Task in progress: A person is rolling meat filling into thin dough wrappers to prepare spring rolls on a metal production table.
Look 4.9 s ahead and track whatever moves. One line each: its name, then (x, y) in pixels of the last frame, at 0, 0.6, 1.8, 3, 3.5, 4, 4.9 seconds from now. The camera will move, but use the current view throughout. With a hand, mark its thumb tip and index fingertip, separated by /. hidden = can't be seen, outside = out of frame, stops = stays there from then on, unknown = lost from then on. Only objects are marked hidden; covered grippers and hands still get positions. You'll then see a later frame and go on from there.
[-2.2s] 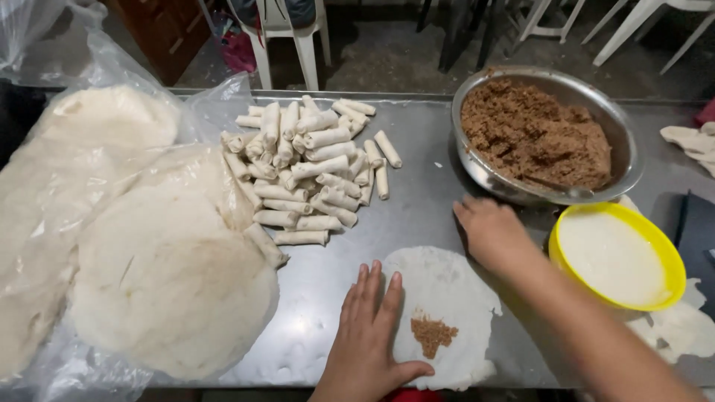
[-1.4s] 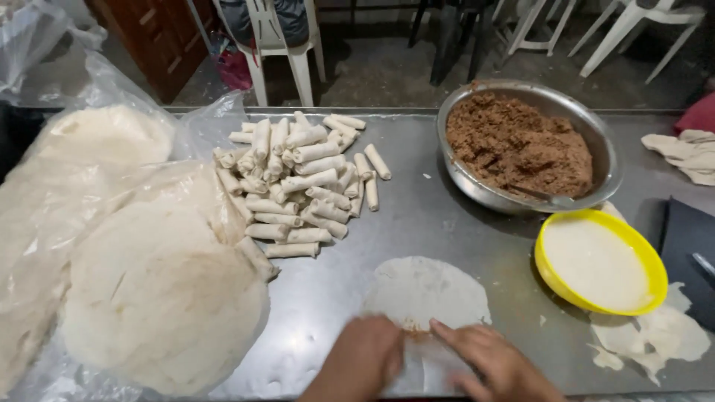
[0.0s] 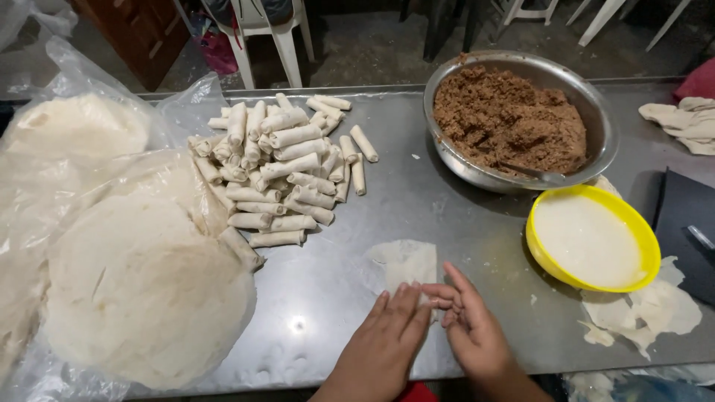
spring roll wrapper, rolled with filling: (404, 281) (405, 319) (407, 321) (407, 294) (411, 274) (399, 273) (374, 273)
left hand: (406, 342)/(429, 303) (419, 380)/(413, 369) (393, 352)/(400, 335) (397, 296)/(399, 293) (390, 279)/(397, 250) (423, 362)/(425, 323) (364, 284)/(371, 270)
right hand: (446, 314)/(449, 268) (451, 354)/(447, 306) (414, 345)/(413, 326) (428, 300)/(425, 299) (445, 290)/(427, 253) (462, 288)/(445, 262) (423, 320)/(433, 263)

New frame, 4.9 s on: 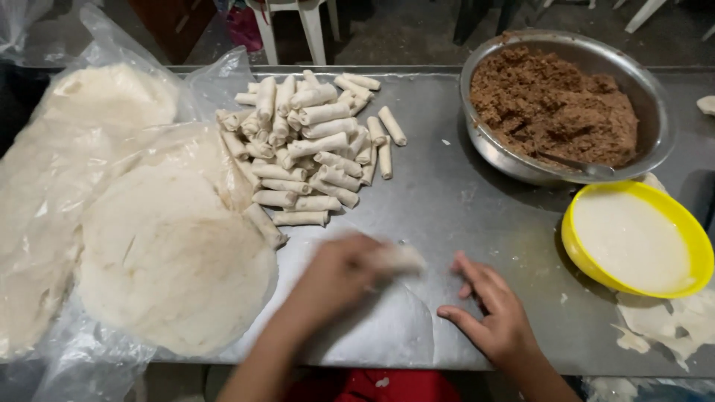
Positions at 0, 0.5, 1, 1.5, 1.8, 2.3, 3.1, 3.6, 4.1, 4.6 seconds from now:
spring roll wrapper, rolled with filling: (397, 261) (272, 214) stops
spring roll wrapper, rolled with filling: (184, 266) (191, 271) (167, 263) (395, 289) (387, 290) (403, 279) (429, 339) (446, 352) (447, 325) (454, 315)
left hand: (386, 272)/(393, 258) (271, 300)/(243, 263) (223, 312)/(180, 241) (409, 379)/(405, 344) (416, 348)/(415, 349) (402, 318)/(394, 329) (424, 351)/(407, 311) (396, 327)/(357, 347) (433, 321)/(428, 327) (273, 266)/(164, 223)
right hand: (442, 312)/(457, 255) (445, 305)/(456, 256) (435, 309)/(439, 273) (449, 366)/(451, 309) (422, 357)/(431, 299) (454, 330)/(443, 308) (443, 327)/(427, 319) (467, 332)/(461, 338) (439, 356)/(431, 305) (472, 307)/(450, 295)

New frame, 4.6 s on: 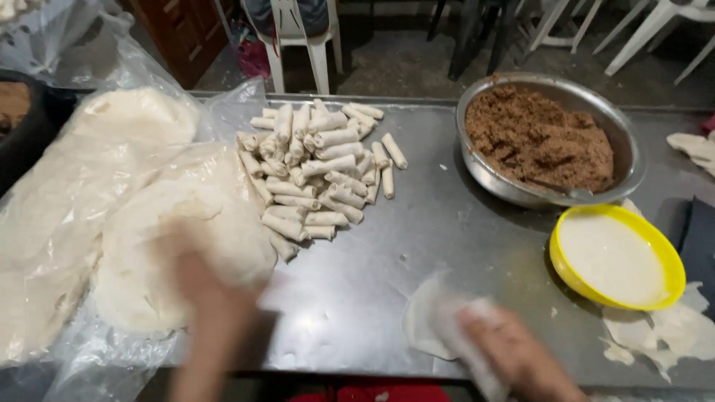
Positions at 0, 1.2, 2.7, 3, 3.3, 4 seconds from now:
spring roll wrapper, rolled with filling: (449, 324) (427, 303) (428, 302) (424, 273) (422, 278) (430, 271)
metal fork: (564, 191) (524, 154) (559, 168) (585, 177) stops
left hand: (276, 276)/(176, 232) (449, 334)/(436, 265) (395, 344)/(397, 309) (385, 279)/(382, 284) (402, 316)/(413, 311) (414, 330)/(434, 305)
right hand: (465, 317)/(444, 308) (567, 160)/(566, 171) (574, 199)/(554, 199) (461, 293)/(453, 278) (425, 316)/(416, 309) (447, 331)/(425, 302)

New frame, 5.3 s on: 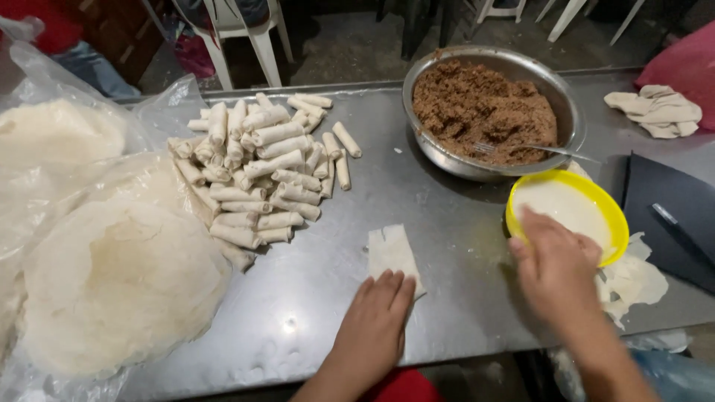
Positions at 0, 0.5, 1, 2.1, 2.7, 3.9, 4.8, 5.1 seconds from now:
spring roll wrapper, rolled with filling: (393, 262) (389, 316) (393, 311) (392, 283) (391, 249) hidden (264, 308) (254, 280)
thin round dough wrapper: (128, 279) (128, 279) (128, 279) (128, 279) (128, 279) (123, 267) (368, 291) (364, 291)
left hand: (393, 319)/(412, 280) (396, 380)/(407, 338) (370, 345)/(379, 327) (367, 304)/(385, 275) (379, 262)/(388, 242) (198, 287)/(198, 293) (251, 315)/(249, 315) (217, 233)/(226, 225)
right hand: (513, 235)/(520, 205) (390, 275)/(375, 247) (415, 350)/(405, 334) (427, 304)/(399, 278) (418, 274)/(422, 235) (403, 291)/(399, 279) (433, 287)/(430, 261) (428, 290)/(423, 266)

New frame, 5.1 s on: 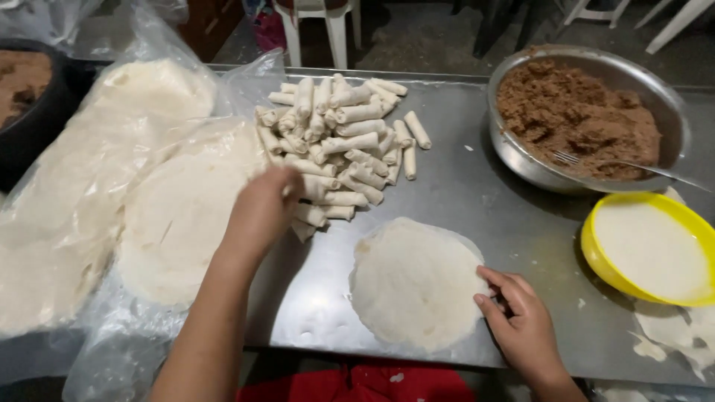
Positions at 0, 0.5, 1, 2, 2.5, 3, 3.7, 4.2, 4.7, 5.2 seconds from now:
spring roll wrapper, rolled with filling: (313, 253) (304, 199) (304, 199) (304, 199) (304, 199) hidden hidden hidden hidden hidden
thin round dough wrapper: (419, 284) (416, 280) (421, 291) (444, 320) (327, 285) (391, 329) (460, 290) stops
thin ragged-edged dough wrapper: hidden hidden hidden (459, 283) (537, 288) (348, 226) stops
metal fork: (631, 165) (631, 165) (631, 165) (631, 165) (631, 165) (631, 165) (631, 165) (617, 171) (607, 169) (662, 178)
left hand: (286, 203)/(295, 197) (409, 336)/(405, 341) (452, 369)/(445, 328) (433, 307)/(423, 312) (269, 274)/(271, 259) (399, 284)/(387, 275) (439, 279)/(447, 248) (475, 323)/(461, 257) stops
right hand: (480, 297)/(478, 272) (499, 307)/(501, 287) (463, 343)/(467, 346) (447, 313)/(434, 312) (621, 308)/(610, 275) (455, 292)/(448, 287) (488, 293)/(477, 271) (646, 177)/(632, 163) (622, 185)/(614, 175) outside/(678, 176)

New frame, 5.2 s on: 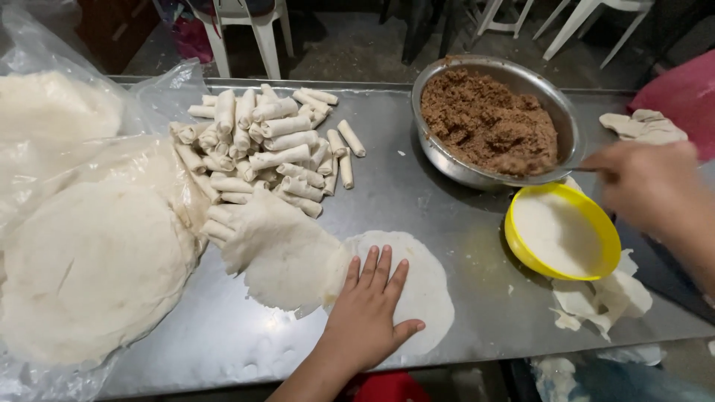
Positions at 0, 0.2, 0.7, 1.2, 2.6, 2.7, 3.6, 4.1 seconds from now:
thin round dough wrapper: (402, 295) (402, 297) (393, 291) (392, 294) (389, 262) (386, 263) (384, 266) (390, 308)
metal fork: (564, 170) (525, 210) (424, 309) (506, 202) (541, 168) stops
left hand: (425, 324)/(405, 262) (426, 330)/(397, 247) (381, 339)/(322, 253) (380, 343)/(347, 266) (328, 302)/(338, 294) (364, 312)/(381, 285) (390, 313)/(407, 284) (385, 369)/(418, 341)
right hand: (614, 180)/(576, 167) (573, 234)/(554, 218) (457, 323)/(437, 312) (538, 232)/(526, 225) (386, 299)/(379, 276) (389, 303)/(385, 271) (511, 264)/(509, 240) (392, 306)/(376, 275)

